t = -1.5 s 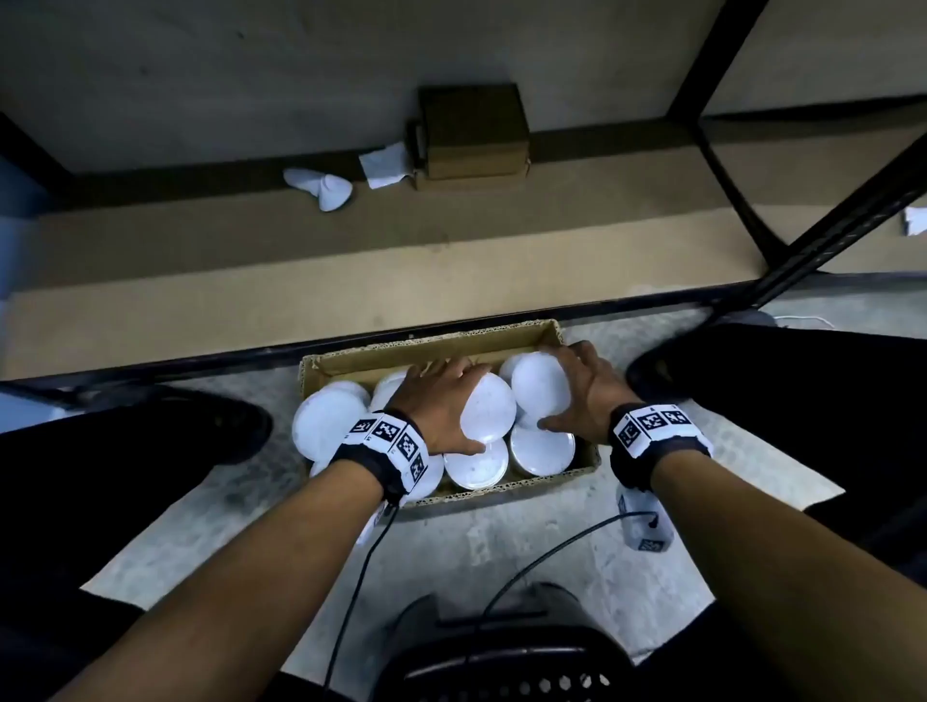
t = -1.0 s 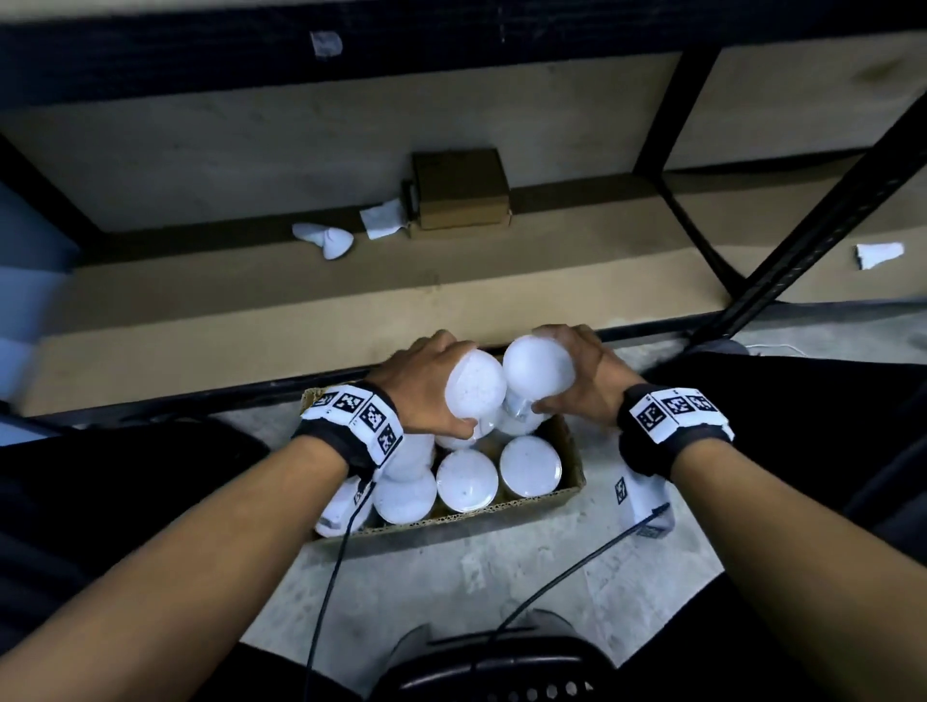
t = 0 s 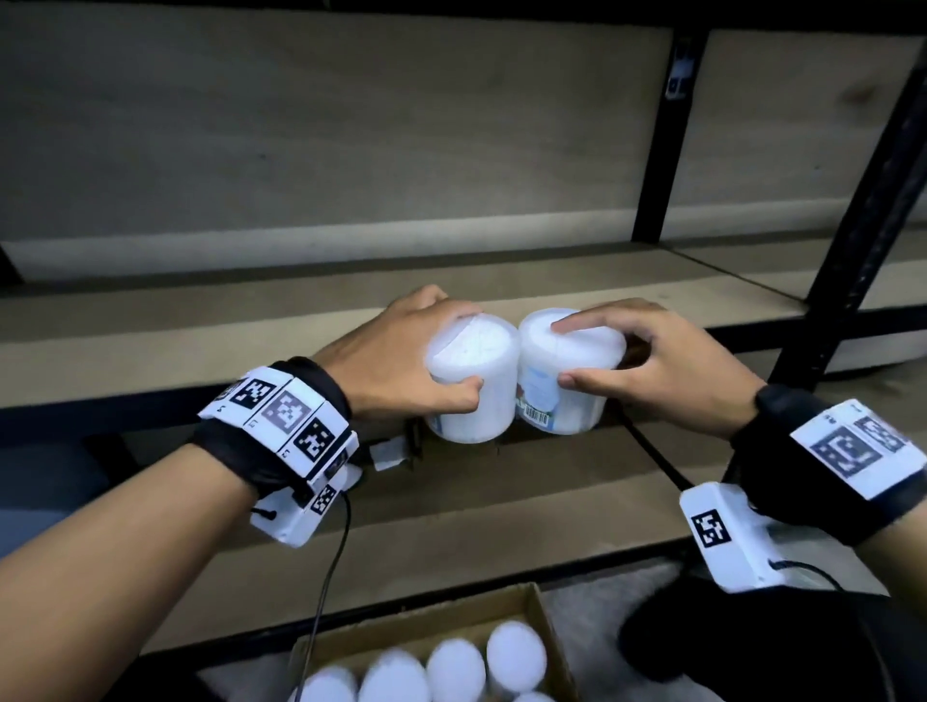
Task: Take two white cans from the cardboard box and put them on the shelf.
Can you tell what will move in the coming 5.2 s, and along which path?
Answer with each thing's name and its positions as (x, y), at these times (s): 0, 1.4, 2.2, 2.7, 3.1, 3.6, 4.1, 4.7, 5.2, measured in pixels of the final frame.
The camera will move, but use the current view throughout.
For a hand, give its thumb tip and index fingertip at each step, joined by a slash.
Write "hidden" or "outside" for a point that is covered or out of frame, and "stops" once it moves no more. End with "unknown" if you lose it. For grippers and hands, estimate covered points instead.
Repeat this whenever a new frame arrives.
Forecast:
white can: (472, 376) (470, 306) (471, 302) (480, 284) (483, 272) (481, 262) stops
white can: (566, 371) (547, 303) (547, 298) (546, 282) (541, 268) (534, 258) stops
left hand: (475, 387)/(487, 315) (472, 292)/(485, 267) (472, 281)/(490, 270) (479, 265)/(497, 255) (482, 254)/(498, 245) (482, 245)/(494, 234) (480, 243)/(494, 231) (488, 277)/(501, 237) (518, 345)/(529, 310)
right hand: (564, 381)/(557, 331) (540, 286)/(538, 263) (551, 281)/(536, 273) (559, 264)/(539, 256) (552, 254)/(535, 245) (544, 242)/(528, 235) (541, 239)/(526, 233) (556, 269)/(551, 225) (560, 331)/(558, 291)

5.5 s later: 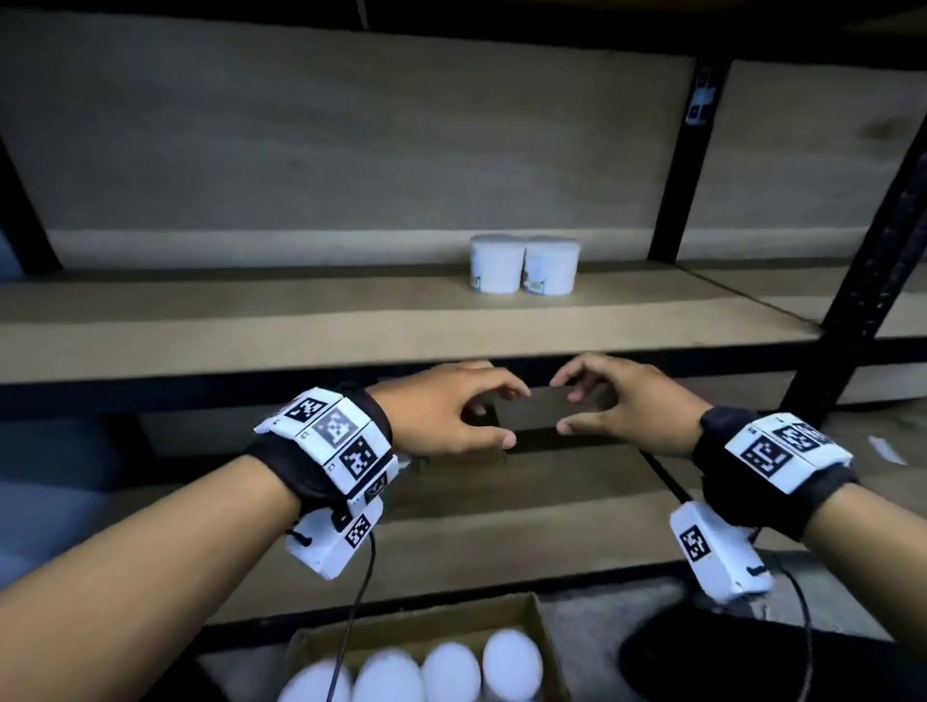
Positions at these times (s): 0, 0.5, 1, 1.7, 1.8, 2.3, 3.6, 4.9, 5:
white can: (316, 686) (316, 686) (316, 686) outside outside outside (298, 501) (328, 297) (331, 296)
white can: (388, 679) (388, 679) (388, 679) (373, 697) (373, 697) (377, 699) (414, 475) (413, 299) (416, 300)
left hand: (512, 435)/(528, 392) (428, 564)/(442, 515) (345, 692)/(365, 604) outside/(342, 655) outside/(341, 659) outside/(342, 660) (342, 498)/(363, 415) (362, 297)/(368, 256) (365, 296)/(369, 256)
right hand: (558, 436)/(556, 392) (483, 563)/(482, 503) (401, 650)/(409, 566) outside/(381, 638) outside/(377, 641) outside/(376, 645) (418, 498)/(421, 398) (407, 291)/(420, 273) (408, 289)/(423, 275)

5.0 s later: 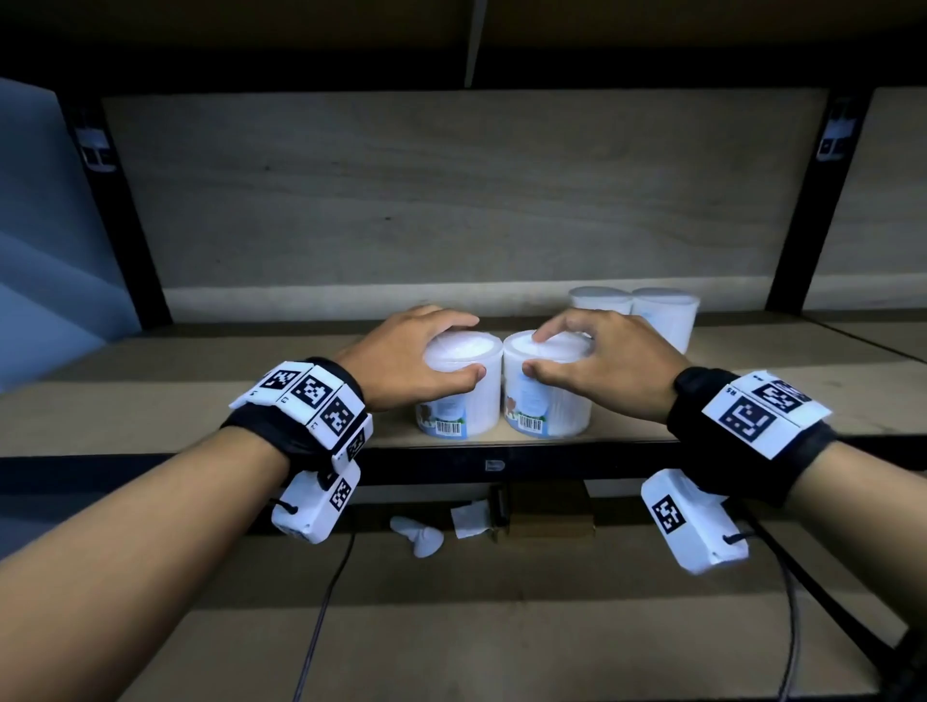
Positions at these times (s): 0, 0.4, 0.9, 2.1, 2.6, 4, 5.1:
white can: (461, 385) (461, 385) (460, 387) (467, 341) (476, 329) stops
white can: (547, 384) (549, 383) (547, 385) (533, 340) (536, 327) stops
left hand: (481, 372)/(477, 323) (478, 377)/(475, 328) (463, 364)/(470, 354) (466, 322)/(473, 313) (477, 308)/(481, 299) (474, 324)/(485, 283) (537, 647)/(549, 611)
right hand: (530, 366)/(539, 345) (526, 376)/(541, 341) (549, 362)/(529, 353) (542, 326)/(525, 313) (543, 315)/(529, 305) (572, 323)/(568, 286) (650, 660)/(638, 621)

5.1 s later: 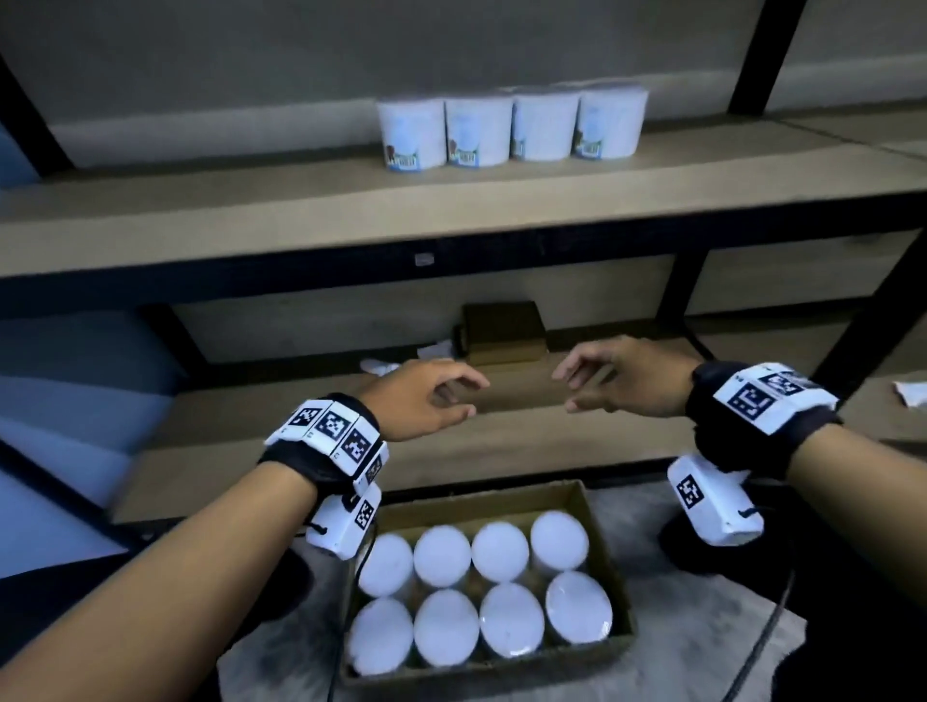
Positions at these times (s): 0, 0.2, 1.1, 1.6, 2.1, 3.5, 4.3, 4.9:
white can: (500, 551) (500, 551) (508, 542) (510, 546) (511, 547) (474, 493) (222, 292) (129, 151)
white can: (559, 540) (559, 540) (552, 533) (549, 537) (548, 538) (531, 484) (336, 259) (227, 126)
left hand: (474, 413)/(486, 388) (485, 448)/(496, 426) (519, 552)/(519, 505) (520, 568)/(517, 516) (521, 575)/(516, 521) (486, 518)/(488, 450) (293, 292)/(315, 219) (204, 153)/(235, 107)
right hand: (566, 410)/(560, 387) (560, 449)/(553, 426) (545, 546)/(541, 490) (546, 560)/(540, 504) (545, 564)/(540, 510) (532, 500)/(514, 434) (354, 255)/(364, 194) (232, 116)/(299, 102)

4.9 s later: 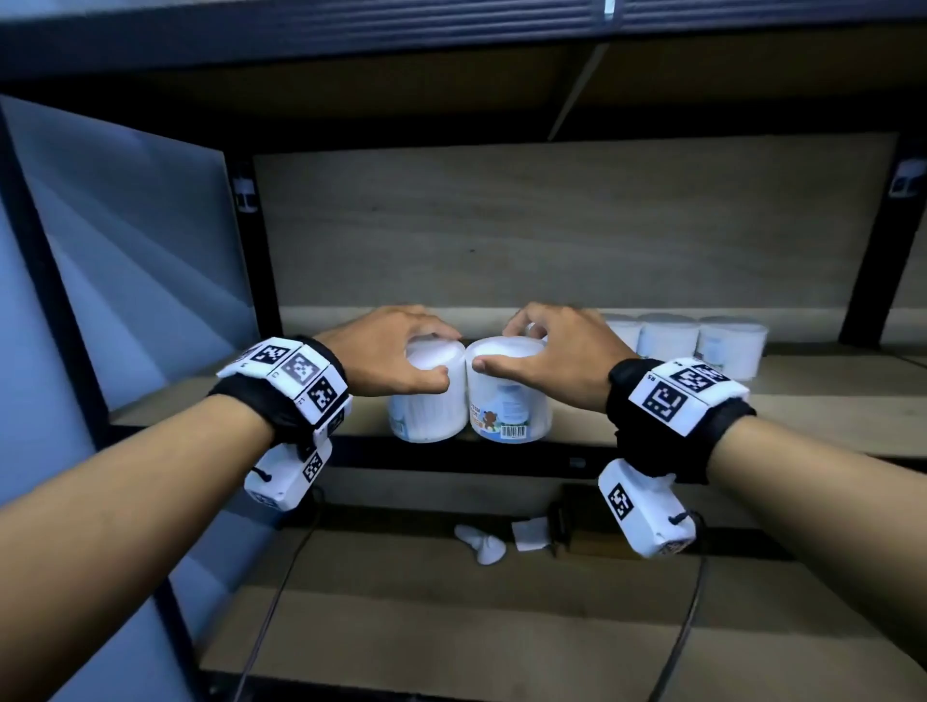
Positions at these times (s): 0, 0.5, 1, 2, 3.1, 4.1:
white can: (429, 391) (420, 388) (421, 390) (426, 375) (442, 347) (444, 347)
white can: (508, 389) (492, 388) (494, 390) (492, 374) (496, 345) (497, 347)
left hand: (447, 378)/(460, 341) (441, 370)/(450, 344) (435, 377)/(442, 357) (420, 357)/(435, 349) (440, 330)/(450, 321) (446, 345)/(452, 319)
right hand: (479, 361)/(513, 347) (457, 359)/(494, 350) (479, 382)/(485, 357) (496, 359)/(485, 346) (496, 334)/(489, 324) (513, 344)/(501, 314)

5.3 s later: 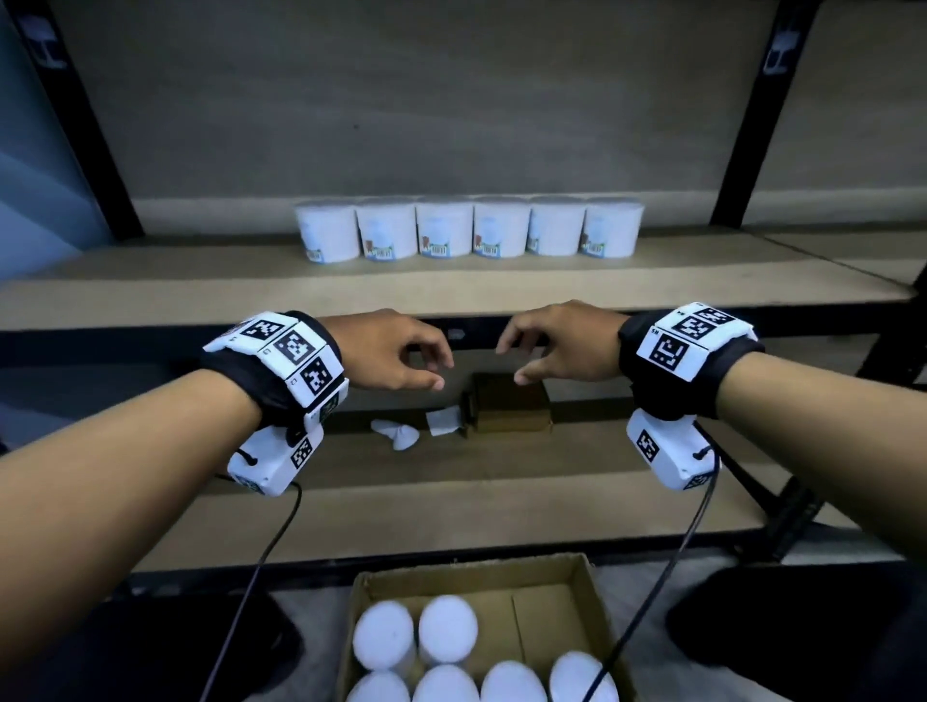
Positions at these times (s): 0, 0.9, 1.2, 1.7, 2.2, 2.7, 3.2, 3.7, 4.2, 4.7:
white can: (384, 635) (384, 635) (389, 624) (396, 627) (398, 629) (400, 621) (420, 595) (464, 519) (537, 386) (595, 260)
white can: (448, 630) (448, 630) (445, 618) (441, 623) (438, 622) (439, 617) (466, 586) (523, 515) (617, 383) (679, 275)
left hand: (444, 380)/(453, 366) (400, 593)/(405, 571) (397, 628)/(404, 574) (400, 647)/(405, 586) (402, 660)/(406, 592) (403, 648)/(410, 585) (427, 622)/(435, 560) (474, 538)/(483, 478) (553, 395)/(571, 340) (620, 251)/(625, 215)
right hand: (515, 380)/(502, 353) (450, 579)/(449, 546) (441, 616)/(444, 565) (438, 650)/(434, 585) (429, 651)/(434, 587) (434, 647)/(435, 582) (461, 616)/(451, 550) (522, 542)/(505, 469) (616, 390)/(597, 334) (670, 250)/(671, 214)

